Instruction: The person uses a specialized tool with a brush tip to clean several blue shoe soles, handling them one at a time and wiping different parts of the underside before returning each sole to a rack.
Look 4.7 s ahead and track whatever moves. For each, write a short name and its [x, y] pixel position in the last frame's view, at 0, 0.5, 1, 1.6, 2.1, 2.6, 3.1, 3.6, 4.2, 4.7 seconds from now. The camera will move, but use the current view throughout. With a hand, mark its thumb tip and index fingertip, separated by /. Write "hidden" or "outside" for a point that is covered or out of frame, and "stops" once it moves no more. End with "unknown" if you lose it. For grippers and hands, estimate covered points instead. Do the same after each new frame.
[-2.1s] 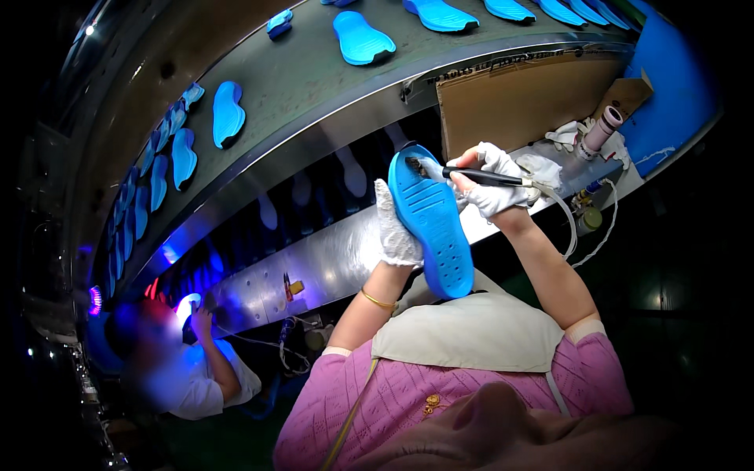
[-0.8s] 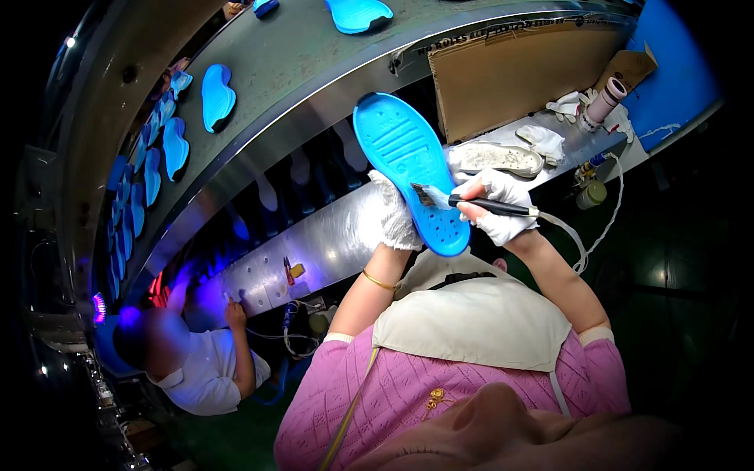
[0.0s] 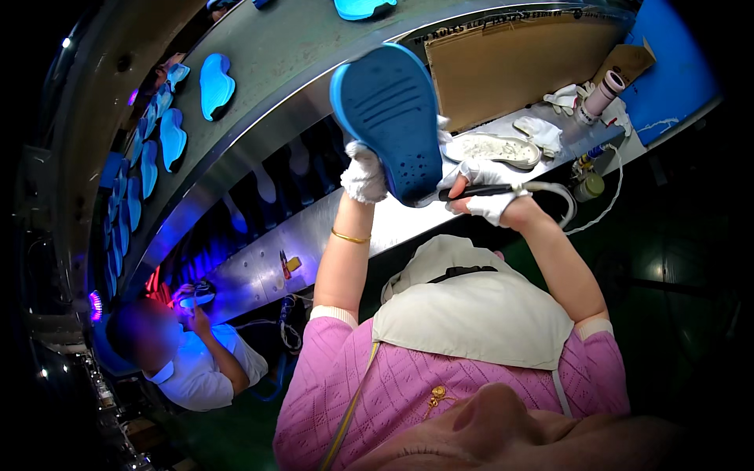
black-handled brush with hose: [471, 191] [473, 188] [481, 168] [502, 164] [499, 166] [469, 210] [477, 209] [489, 194] [482, 225] [471, 215]
blue shoe sole: [392, 124] [428, 140] [420, 142] [416, 170] [447, 174] [414, 154] [422, 123] [410, 116] [422, 118] [442, 124]
left hand: [344, 153]/[425, 108] [422, 106]/[437, 120] [417, 108]/[430, 120] [377, 162]/[417, 148] [406, 145]/[447, 141] [374, 134]/[424, 123] [374, 137]/[432, 113] [364, 140]/[422, 104] [364, 124]/[435, 106] [393, 112]/[441, 118]
right hand: [454, 211]/[454, 197] [460, 211]/[457, 202] [467, 182]/[467, 179] [483, 167]/[489, 156] [481, 165]/[485, 157] [451, 215]/[452, 206] [457, 211]/[462, 204] [466, 201]/[465, 196] [462, 239]/[460, 233] [459, 225]/[461, 219]

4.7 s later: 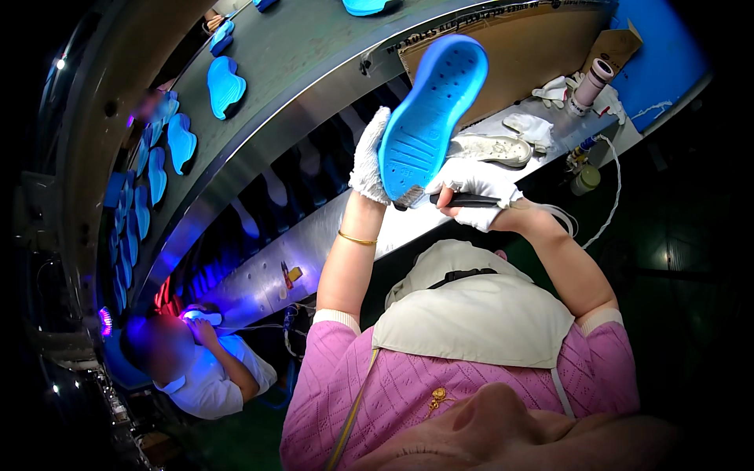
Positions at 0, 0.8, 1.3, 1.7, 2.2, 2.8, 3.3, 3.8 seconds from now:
black-handled brush with hose: [457, 200] [528, 170] [561, 106] [495, 142] [513, 120] [470, 149] [488, 145] [487, 140]
blue shoe sole: [429, 120] [485, 156] [490, 150] [443, 136] [332, 59] [297, 31] stops
blue shoe sole: [225, 87] [225, 87] [225, 87] [225, 87] [225, 87] [227, 76] [258, 193] [420, 185]
left hand: [380, 110]/[426, 113] [468, 126]/[486, 144] [448, 136]/[494, 143] [400, 133]/[445, 131] [280, 72]/[354, 41] [244, 107]/[238, 98] [142, 201]/[180, 208] [356, 136]/[424, 124]
right hand: [447, 212]/[447, 204] [517, 190]/[518, 182] [540, 107]/[544, 107] [472, 143]/[476, 140] [511, 112]/[512, 112] [450, 156]/[458, 146] [473, 147]/[480, 136] [466, 141]/[474, 127]

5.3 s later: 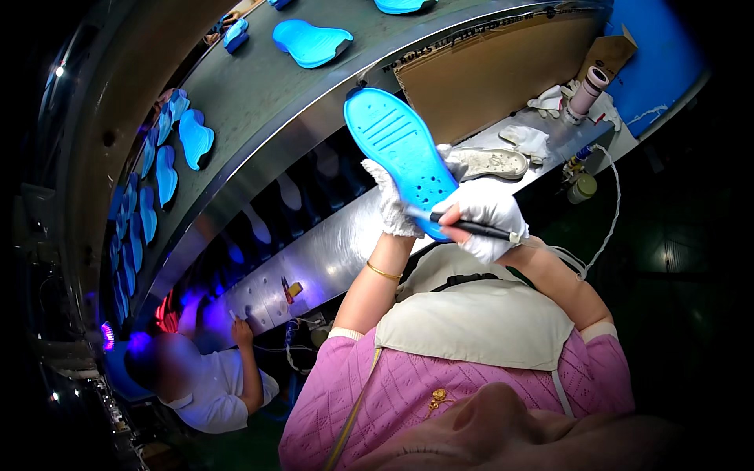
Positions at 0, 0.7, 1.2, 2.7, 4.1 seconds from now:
black-handled brush with hose: [464, 225] [475, 201] [482, 197] [508, 155] [487, 208]
blue shoe sole: [404, 160] [371, 136] [439, 139] [458, 190] [417, 144]
left hand: [359, 165]/[432, 141] [321, 174]/[406, 113] [422, 131]/[443, 130] [423, 163]/[469, 156] [368, 166]/[423, 132]
right hand: [447, 231]/[452, 224] [460, 212]/[462, 202] [468, 218]/[468, 207] [485, 152]/[493, 146] [470, 212]/[473, 209]

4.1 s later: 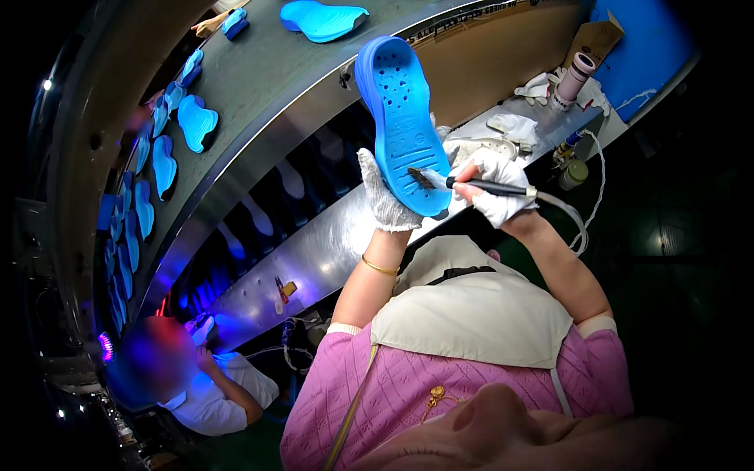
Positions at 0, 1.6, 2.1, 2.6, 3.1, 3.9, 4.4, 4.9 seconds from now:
black-handled brush with hose: [476, 185] [472, 184] [474, 178] [466, 201] [449, 204] [479, 131] [472, 147] [455, 167]
blue shoe sole: [404, 127] [442, 139] [452, 157] [422, 128] [415, 143] [394, 157] [246, 60] [242, 59]
left hand: [357, 149]/[409, 116] [403, 113]/[428, 125] [427, 128]/[442, 139] [384, 127]/[437, 118] [376, 140]/[425, 130] [351, 162]/[407, 151] [230, 84]/[274, 49] [229, 118]/[217, 114]
right hand: [459, 190]/[461, 186] [460, 212]/[461, 205] [466, 203]/[465, 193] [447, 213]/[449, 205] [437, 211]/[438, 201] [460, 147]/[462, 141] [458, 156]/[465, 149] [444, 179]/[451, 168]

